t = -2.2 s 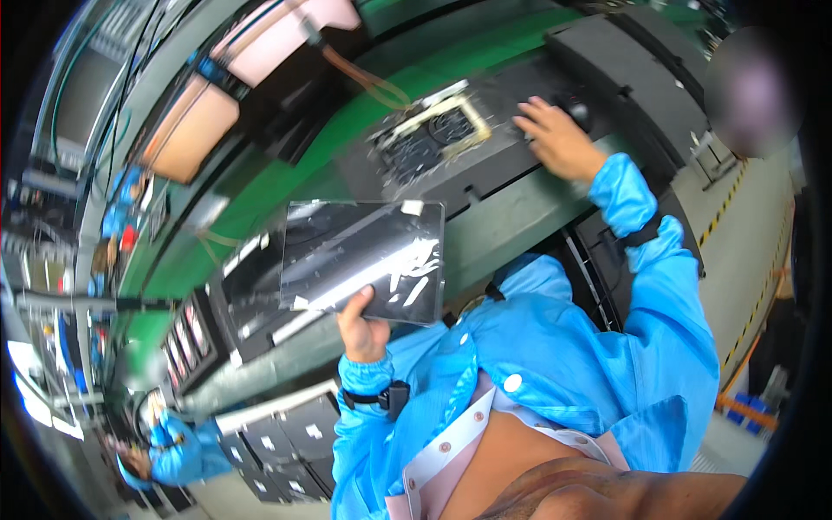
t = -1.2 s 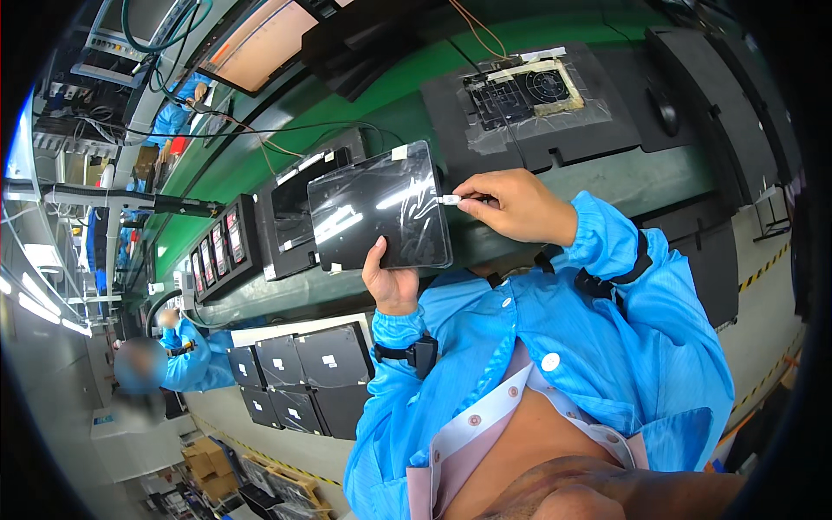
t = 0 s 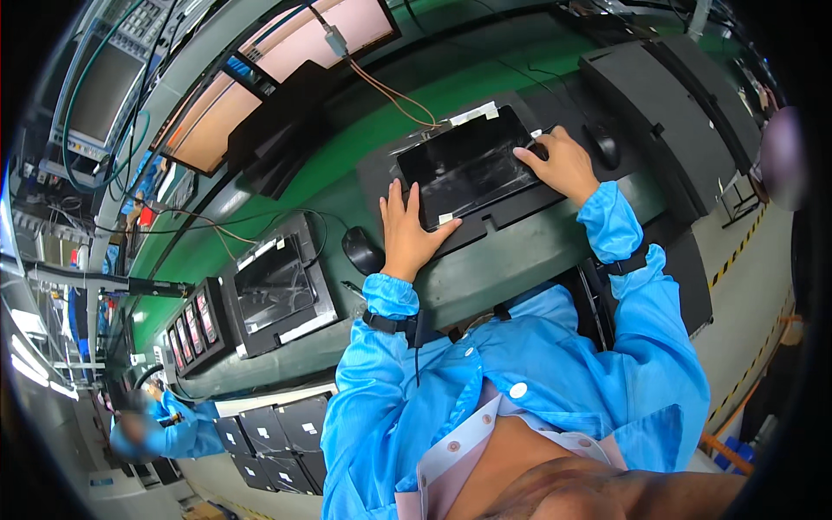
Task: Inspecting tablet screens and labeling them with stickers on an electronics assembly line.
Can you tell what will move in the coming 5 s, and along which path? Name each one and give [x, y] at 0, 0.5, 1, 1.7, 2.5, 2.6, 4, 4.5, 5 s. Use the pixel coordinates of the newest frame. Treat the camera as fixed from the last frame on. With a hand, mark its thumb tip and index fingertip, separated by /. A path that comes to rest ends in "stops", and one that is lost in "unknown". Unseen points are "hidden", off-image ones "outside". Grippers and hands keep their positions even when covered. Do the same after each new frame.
film-wrapped tablet: hidden hidden hidden hidden hidden hidden [614, 2] [727, 128] [695, 140]
film-wrapped tablet: hidden hidden hidden hidden hidden hidden [548, 1] [661, 54] [639, 78]
black foam tray with yellow underside: [657, 120] [657, 120] [676, 119] [659, 290] [702, 282] stops
left hand: [455, 224]/[412, 184] [449, 219]/[412, 184] [451, 214]/[411, 181] [444, 211]/[406, 178] [451, 222]/[413, 188] [452, 224]/[414, 190] [448, 232]/[412, 194] [445, 221]/[410, 187] [454, 217]/[415, 186]
right hand: [524, 153]/[542, 136] [582, 165]/[593, 134] [723, 210]/[737, 206] [647, 345]/[647, 348] [572, 53]/[571, 54] [555, 35]/[556, 39] [603, 14]/[597, 28] [673, 82]/[679, 86] [649, 87]/[631, 92]

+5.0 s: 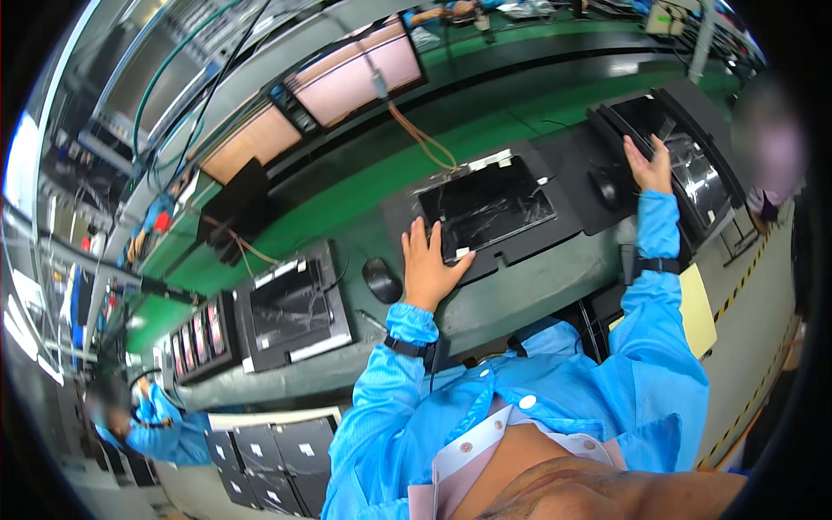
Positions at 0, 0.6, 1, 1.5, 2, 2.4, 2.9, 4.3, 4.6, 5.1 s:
film-wrapped tablet: [289, 304] [289, 304] [290, 307] [244, 373] [345, 387] [341, 383] [329, 437] [313, 497] stops
black pen: [370, 320] [370, 320] [370, 320] [370, 320] [411, 374] [413, 379] [387, 317] [385, 326] stops
black cable with dark plug: hidden [332, 283] [332, 279] [333, 302] stops
left hand: [469, 254]/[435, 223] [344, 318]/[317, 300] [339, 323]/[305, 299] [274, 384]/[262, 375] [346, 401]/[338, 385] [342, 399]/[336, 383] [323, 459]/[320, 447] [330, 414]/[308, 411] [370, 358]/[357, 346] [422, 327]/[419, 316]
right hand: [651, 133]/[634, 139] [490, 183]/[485, 166] [337, 281]/[338, 271] [373, 321]/[383, 301] [389, 394]/[387, 385] [386, 394]/[385, 389] [381, 343]/[403, 336] [375, 295]/[372, 273] [421, 255]/[422, 224] [668, 202]/[682, 189]

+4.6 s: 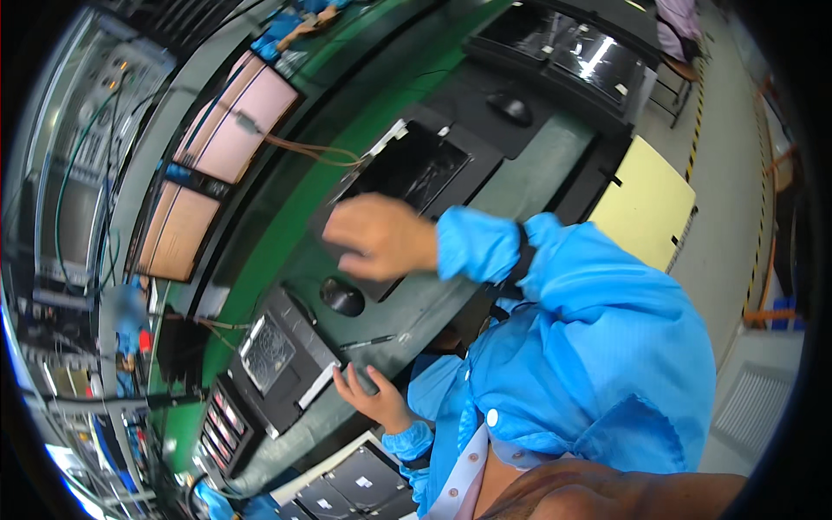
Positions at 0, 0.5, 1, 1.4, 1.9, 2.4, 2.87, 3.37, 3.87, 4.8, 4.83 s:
film-wrapped tablet: [598, 62] [600, 60] [508, 81] [319, 417] [305, 429] [304, 420] [287, 388] [272, 361] [277, 371] stops
film-wrapped tablet: [367, 478] [367, 478] [367, 478] [367, 478] [367, 478] [367, 478] [367, 478] [367, 478] [367, 478] [361, 485] [352, 487]
black cable with dark plug: [303, 338] [303, 338] [303, 338] [303, 338] [307, 359] [306, 392] [308, 350] [306, 309] [306, 309] hidden hidden
left hand: [367, 372]/[350, 368] [396, 322]/[388, 313] [381, 307]/[426, 266] [332, 439]/[321, 420] [325, 452]/[312, 443] [323, 442]/[310, 431] [303, 392]/[295, 380] [298, 366]/[312, 363] [372, 505]/[370, 511] outside outside
right hand: [356, 257]/[340, 229] [580, 91]/[588, 73] [558, 91]/[557, 75] [337, 320]/[323, 321] [317, 353]/[308, 350] [315, 390]/[307, 386] [311, 364]/[294, 354] [324, 346]/[305, 347] [346, 432]/[336, 423] [361, 466]/[360, 450] [351, 470]/[347, 455]

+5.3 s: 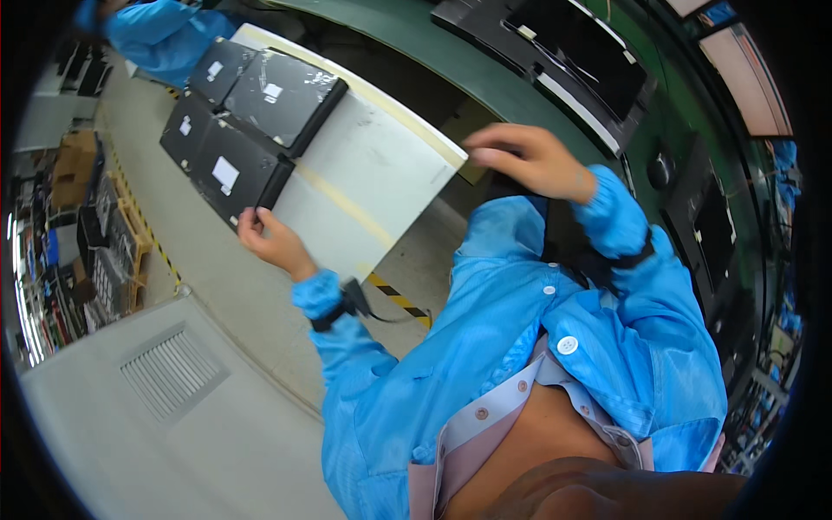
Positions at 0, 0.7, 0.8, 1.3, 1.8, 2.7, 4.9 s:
black foam tray with yellow underside: hidden [466, 147] [466, 147] [466, 147] [466, 147] [521, 165] [414, 199]
left hand: [267, 208]/[252, 210] [418, 166]/[401, 152] [420, 174]/[396, 154] [432, 189]/[403, 162] [460, 213]/[422, 180] [428, 177]/[399, 155] [740, 271]/[760, 249]
right hand: [486, 154]/[472, 143] [558, 242]/[556, 228] [536, 225]/[534, 214] [486, 178]/[495, 175] [465, 177]/[476, 172] [530, 191]/[544, 169] [752, 291]/[758, 284]

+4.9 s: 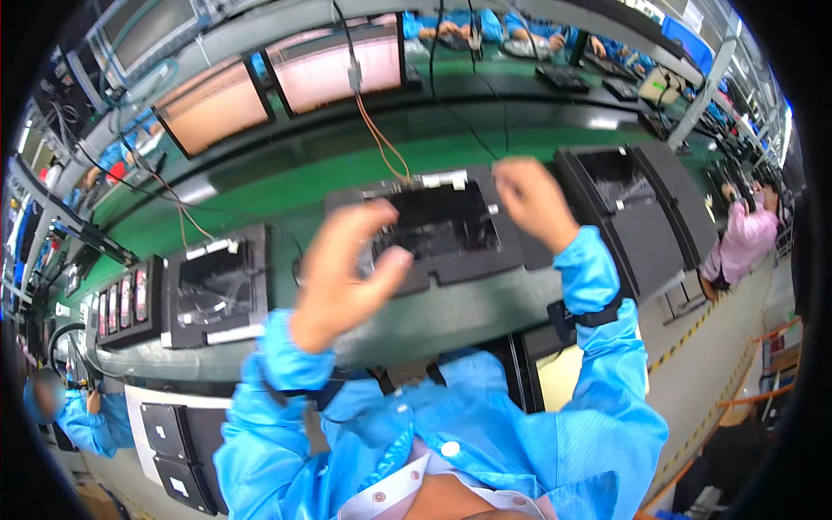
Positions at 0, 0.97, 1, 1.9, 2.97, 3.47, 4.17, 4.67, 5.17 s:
film-wrapped tablet: [435, 221] [290, 269] [258, 292] [248, 369] [229, 496] hidden hidden hidden [224, 481]
film-wrapped tablet: [615, 177] [615, 177] [615, 177] [615, 177] [615, 177] [615, 177] [617, 178] [588, 190] [320, 298]
black pen: [319, 318] [319, 318] [319, 318] [297, 388] [308, 310] stops
black cable with white plug: [493, 208] [493, 208] [493, 208] [493, 208] [493, 208] [493, 208] [493, 208] [493, 208] [515, 234]
left hand: [392, 264]/[378, 212] [299, 316]/[291, 297] [276, 330]/[269, 310] [270, 382]/[272, 371] [208, 466]/[197, 482] [386, 351]/[382, 349] [376, 344]/[374, 342] [374, 313]/[409, 309] [300, 330]/[318, 310]
right hand: [512, 184]/[507, 171] [395, 300]/[389, 287] [377, 312]/[370, 296] [290, 388]/[285, 379] [426, 292]/[433, 271] [544, 235]/[557, 216] [594, 198]/[611, 181] [602, 219]/[604, 203] [514, 232]/[524, 230]

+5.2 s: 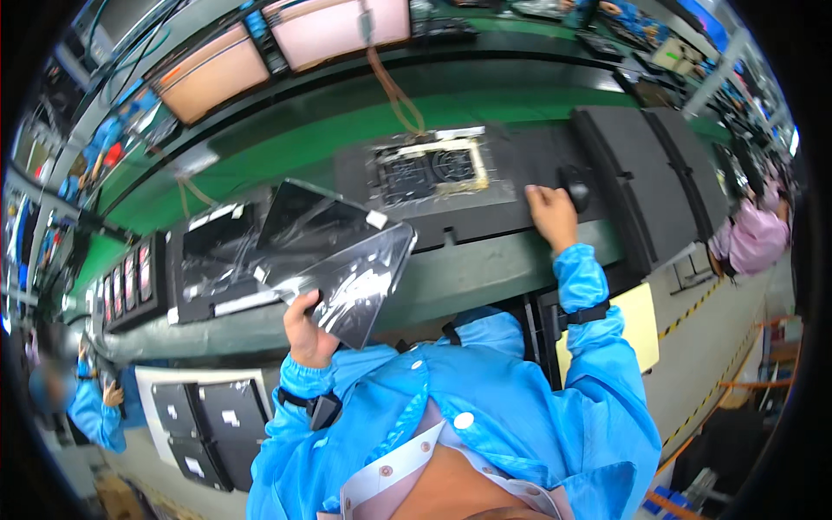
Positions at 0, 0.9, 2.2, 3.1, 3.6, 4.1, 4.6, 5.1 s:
film-wrapped tablet: [331, 257] [305, 242] [444, 182] stops
black foam tray with yellow underside: [637, 182] [637, 182] [637, 182] [637, 182] [637, 182] [650, 174] [660, 147] [669, 340]
black cable with white plug: [530, 190] [374, 229] [518, 174] [508, 164] stops
left hand: [312, 292]/[330, 270] [297, 273]/[311, 256] [425, 235]/[394, 185] [408, 224]/[385, 186] unknown
right hand: [529, 188]/[538, 187] [381, 229]/[367, 220] [504, 189]/[514, 180] [620, 217]/[660, 207] [627, 229]/[661, 231] [628, 218]/[659, 214] [671, 208]/[681, 198] [661, 396]/[654, 397]

